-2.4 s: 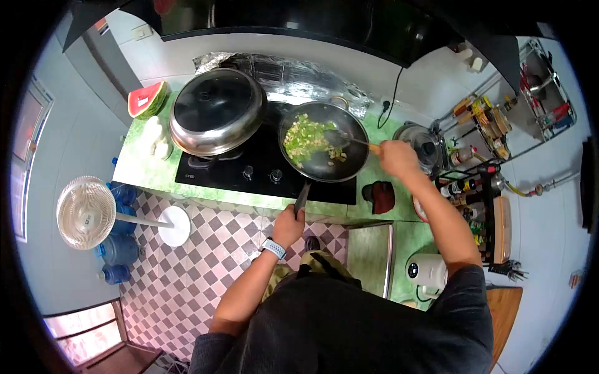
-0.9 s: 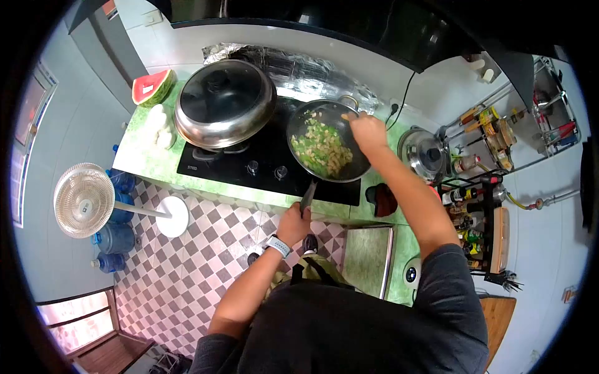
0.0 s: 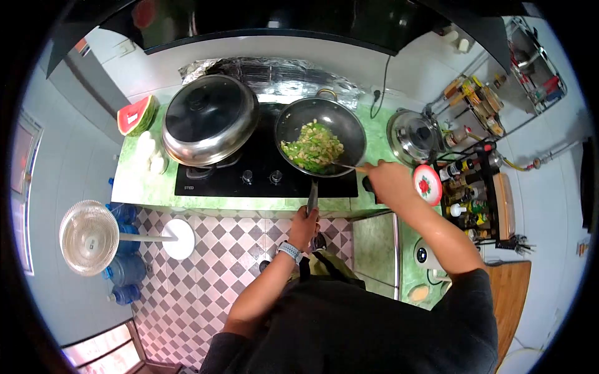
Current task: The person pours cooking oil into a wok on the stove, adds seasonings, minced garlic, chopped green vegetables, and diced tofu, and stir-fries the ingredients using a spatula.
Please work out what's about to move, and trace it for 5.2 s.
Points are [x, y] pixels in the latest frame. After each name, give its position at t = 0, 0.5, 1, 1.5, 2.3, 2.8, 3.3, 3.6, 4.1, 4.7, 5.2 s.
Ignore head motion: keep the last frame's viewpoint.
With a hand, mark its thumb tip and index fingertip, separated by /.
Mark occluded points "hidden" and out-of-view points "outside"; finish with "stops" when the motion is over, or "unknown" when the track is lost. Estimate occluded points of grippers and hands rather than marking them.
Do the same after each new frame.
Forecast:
metal spatula with wooden handle: [348, 167] [332, 162] [320, 149] [350, 153] [340, 126] [362, 156] [356, 152] [342, 131] [334, 128] [316, 128] [355, 153]
left hand: [317, 208]/[316, 213] [320, 209]/[319, 212] [321, 211]/[320, 212] [319, 210]/[319, 212] [313, 206]/[309, 214] stops
right hand: [371, 170]/[367, 162] [353, 170]/[348, 167] [338, 160]/[335, 159] [368, 160]/[364, 155] [353, 126]/[354, 128] [383, 165]/[380, 160] [378, 154]/[373, 151] [366, 134]/[363, 133] [354, 128]/[353, 122] [340, 132]/[338, 126] [374, 153]/[373, 148]

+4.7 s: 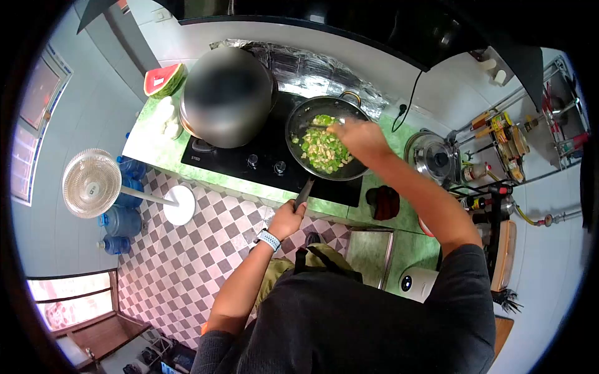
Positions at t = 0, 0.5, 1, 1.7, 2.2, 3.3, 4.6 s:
metal spatula with wooden handle: [324, 127] [359, 161] [350, 154] [388, 131] [356, 132] [368, 142] [345, 148]
right hand: [348, 136]/[347, 130] [379, 167]/[379, 160] [368, 163]/[369, 160] [406, 137]/[407, 138] [366, 137]/[368, 140] [383, 143]/[381, 152] [368, 159]/[363, 158]

